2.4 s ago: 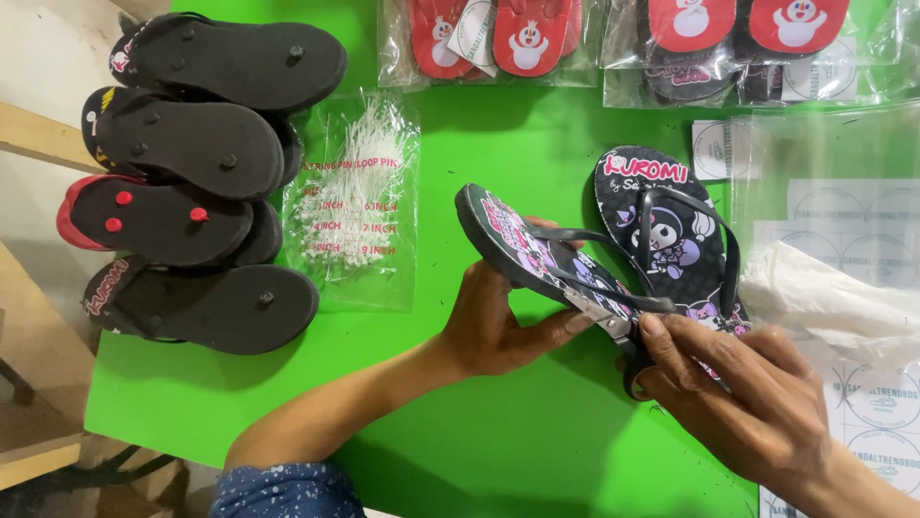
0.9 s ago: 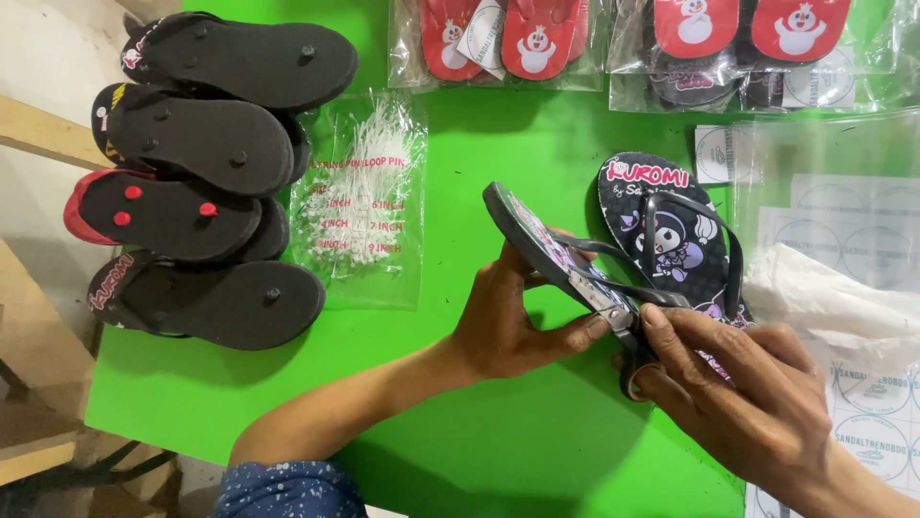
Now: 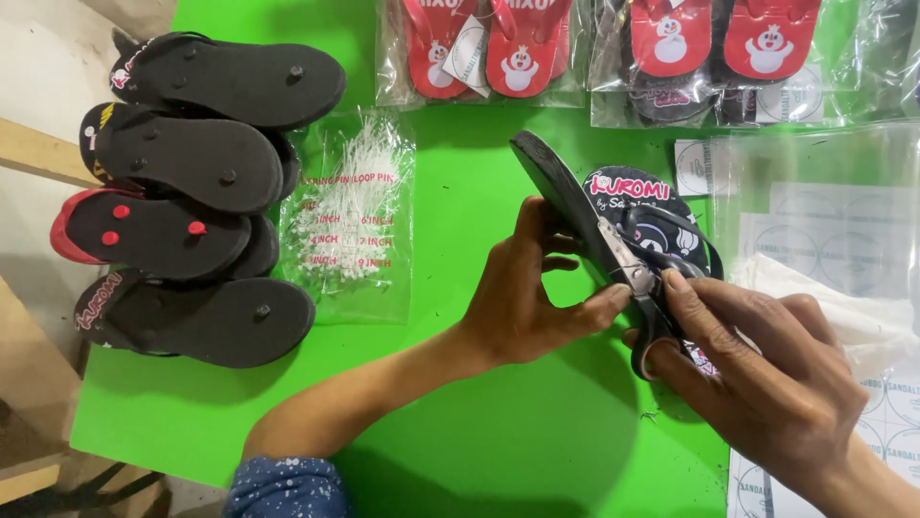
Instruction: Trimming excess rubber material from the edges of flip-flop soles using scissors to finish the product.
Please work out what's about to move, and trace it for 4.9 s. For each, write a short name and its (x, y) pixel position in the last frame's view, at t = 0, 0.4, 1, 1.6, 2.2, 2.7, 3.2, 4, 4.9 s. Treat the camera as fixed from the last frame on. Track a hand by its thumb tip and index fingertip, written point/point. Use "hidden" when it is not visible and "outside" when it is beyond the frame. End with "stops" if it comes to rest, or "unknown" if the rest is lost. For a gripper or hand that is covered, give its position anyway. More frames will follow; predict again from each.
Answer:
black Kuromi flip-flop: (592, 237) (589, 238) (593, 242) (598, 249) (603, 254) (607, 253) (607, 257) (596, 268) (590, 269)
black-handled scissors: (647, 295) (644, 294) (647, 301) (654, 304) (656, 304) (664, 307) (673, 310) (663, 309) (670, 321)
left hand: (623, 296)/(578, 230) (620, 303)/(580, 233) (626, 315)/(592, 239) (632, 323)/(596, 241) (631, 327)/(596, 240) (629, 327)/(596, 243) (627, 330)/(584, 240) (629, 314)/(554, 156) (626, 320)/(549, 156)
right hand: (653, 322)/(671, 294) (649, 327)/(670, 292) (654, 333)/(676, 301) (657, 325)/(684, 308) (658, 334)/(683, 303) (659, 348)/(694, 313) (667, 367)/(693, 356) (656, 372)/(698, 312) (657, 376)/(700, 336)

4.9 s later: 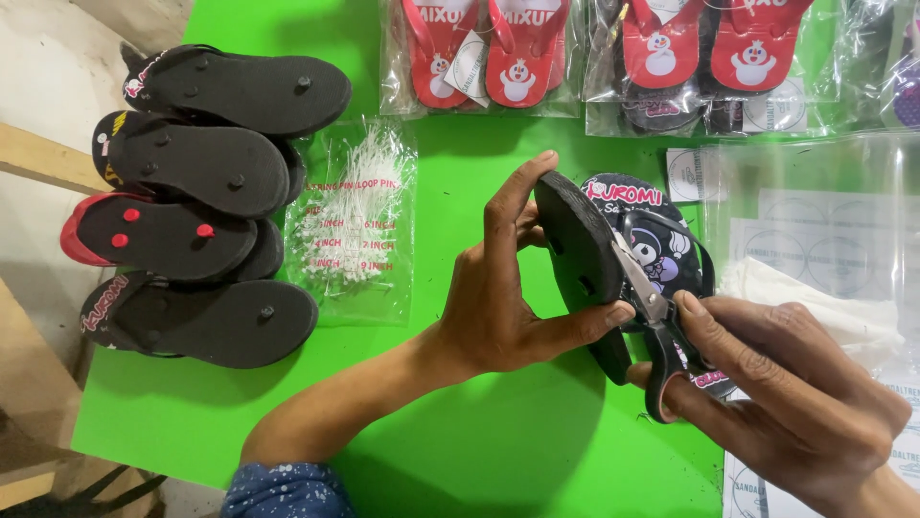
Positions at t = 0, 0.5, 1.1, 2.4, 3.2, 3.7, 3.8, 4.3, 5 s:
black Kuromi flip-flop: (585, 266) (582, 265) (588, 265) (582, 244) (574, 247) (577, 250) (577, 251) (572, 244) (569, 245)
black-handled scissors: (661, 317) (669, 317) (681, 322) (684, 321) (661, 320) stops
left hand: (619, 314)/(545, 160) (620, 319)/(544, 165) (629, 326)/(553, 172) (596, 264)/(577, 165) (582, 265)/(581, 180) (582, 262)/(587, 188) (581, 262)/(588, 194) (573, 258)/(570, 176) (573, 256)/(568, 176)
right hand: (650, 370)/(689, 330) (657, 387)/(700, 316) (672, 391)/(714, 314) (672, 366)/(718, 315) (652, 371)/(696, 309) (658, 390)/(703, 313) (654, 390)/(696, 308) stops

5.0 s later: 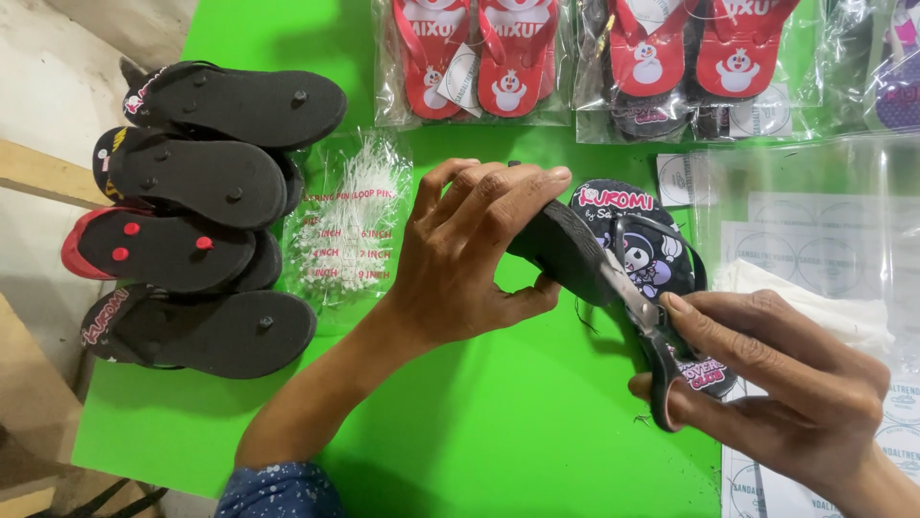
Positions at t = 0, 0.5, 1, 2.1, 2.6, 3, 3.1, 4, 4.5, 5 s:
black Kuromi flip-flop: (561, 249) (562, 258) (563, 265) (534, 247) (527, 248) (524, 249) (523, 249) (523, 259) (510, 250) (506, 252)
black-handled scissors: (654, 325) (654, 334) (650, 340) (649, 348) (651, 357) (651, 361) (651, 362) (640, 364) (632, 368) (628, 367)
left hand: (566, 260)/(556, 182) (571, 272)/(565, 203) (572, 274)/(575, 216) (548, 261)/(581, 243) (550, 263)/(579, 251) (579, 273)/(592, 267) (578, 275)/(595, 271) (551, 303)/(522, 171) (516, 253)/(451, 155) (515, 263)/(447, 156)
right hand: (647, 389)/(680, 311) (647, 379)/(677, 328) (645, 398)/(677, 325) (656, 398)/(665, 338) (669, 415)/(664, 347) (675, 414)/(664, 353) (676, 414)/(665, 355) (658, 405)/(653, 357) (648, 408)/(647, 359) (646, 407)/(637, 358)

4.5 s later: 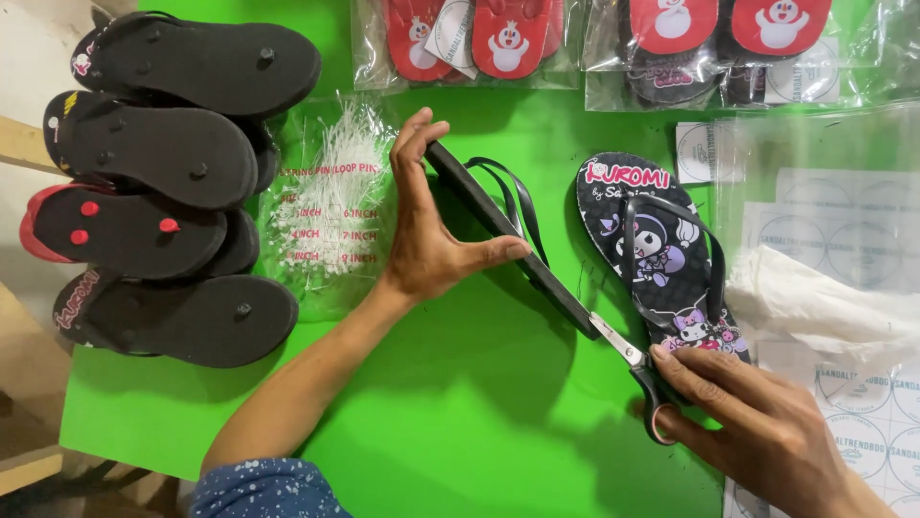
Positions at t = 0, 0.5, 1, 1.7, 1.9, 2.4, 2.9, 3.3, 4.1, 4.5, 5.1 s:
black-handled scissors: (641, 366) (637, 365) (636, 365) (633, 357) (632, 355) (627, 361) (623, 355) (621, 354) (612, 346) (611, 343) (608, 339)
left hand: (518, 243)/(445, 128) (517, 254)/(441, 129) (521, 265)/(439, 128) (521, 265)/(441, 129) (521, 267)/(440, 131) (527, 289)/(428, 147) (534, 297)/(432, 169) (530, 295)/(433, 166) stops
right hand: (656, 408)/(659, 359) (655, 408)/(648, 358) (658, 412)/(649, 359) (651, 417)/(644, 349) (656, 407)/(643, 351) (647, 404)/(636, 353) (640, 404)/(638, 347) (640, 400)/(635, 348) (634, 386)/(627, 339) (632, 383)/(624, 333) (630, 381)/(621, 330)

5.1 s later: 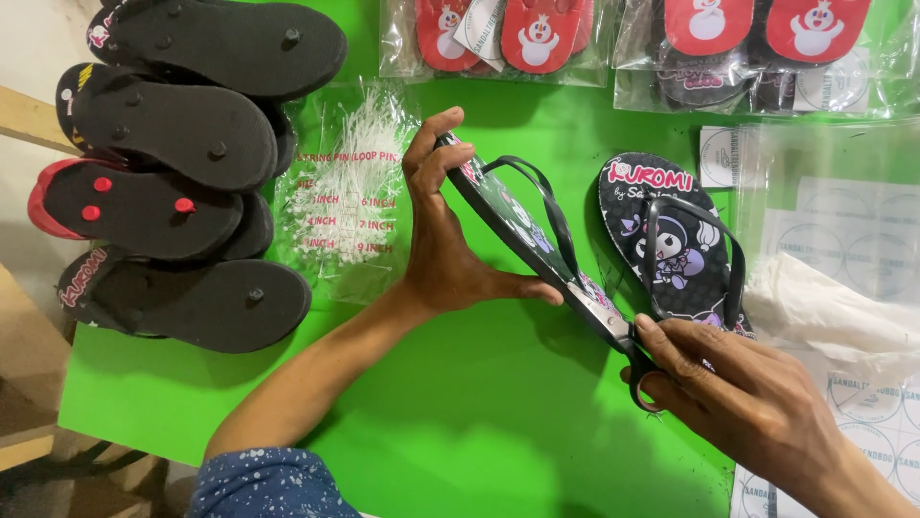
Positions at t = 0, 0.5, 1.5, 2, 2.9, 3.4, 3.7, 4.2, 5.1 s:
black Kuromi flip-flop: (533, 239) (533, 237) (531, 238) (531, 238) (542, 245) (547, 251) (547, 254) (548, 260) (547, 280)
black-handled scissors: (627, 337) (625, 333) (620, 330) (617, 329) (613, 323) (607, 322) (606, 325) (601, 326) (628, 346)
left hand: (555, 291)/(468, 151) (558, 292)/(470, 154) (557, 292)/(467, 152) (558, 293)/(469, 154) (564, 297)/(478, 169) (568, 310)/(498, 182) (566, 313)/(490, 201) (573, 326)/(491, 218) (601, 335)/(534, 235)
right hand: (647, 379)/(642, 327) (644, 378)/(639, 324) (641, 374)/(636, 323) (634, 375)/(633, 321) (630, 363)/(629, 317) (625, 356)/(623, 312) (625, 365)/(622, 314) (619, 368)/(622, 315) (633, 396)/(657, 335)

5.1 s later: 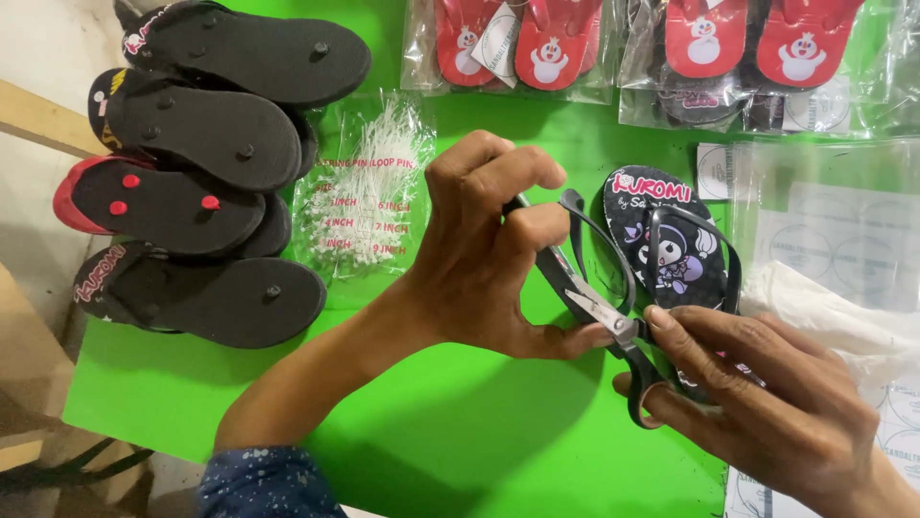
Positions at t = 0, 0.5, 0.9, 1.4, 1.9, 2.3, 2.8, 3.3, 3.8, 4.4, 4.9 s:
black Kuromi flip-flop: (559, 270) (576, 271) (580, 274) (584, 273) (588, 278) (580, 249) (569, 226) (568, 240) (572, 247) (576, 253) (574, 254)
black-handled scissors: (631, 337) (650, 341) (655, 343) (660, 335) (658, 327) (662, 317) (657, 308) (648, 324) stops
left hand: (607, 323)/(548, 229) (627, 336)/(585, 221) (638, 346)/(598, 224) (643, 344)/(615, 216) (648, 345)/(621, 220) (634, 336)/(577, 151) (601, 283)/(520, 131) (598, 314)/(537, 161) (604, 316)/(546, 167) (610, 329)/(554, 176) (608, 334)/(554, 182)
right hand: (636, 384)/(658, 325) (661, 384)/(675, 332) (657, 396)/(683, 329) (656, 385)/(687, 322) (665, 387)/(682, 318) (670, 378)/(690, 307) (659, 365)/(681, 297) (656, 368)/(672, 315) (650, 376)/(677, 314) (647, 382)/(681, 323) (647, 380)/(677, 316)

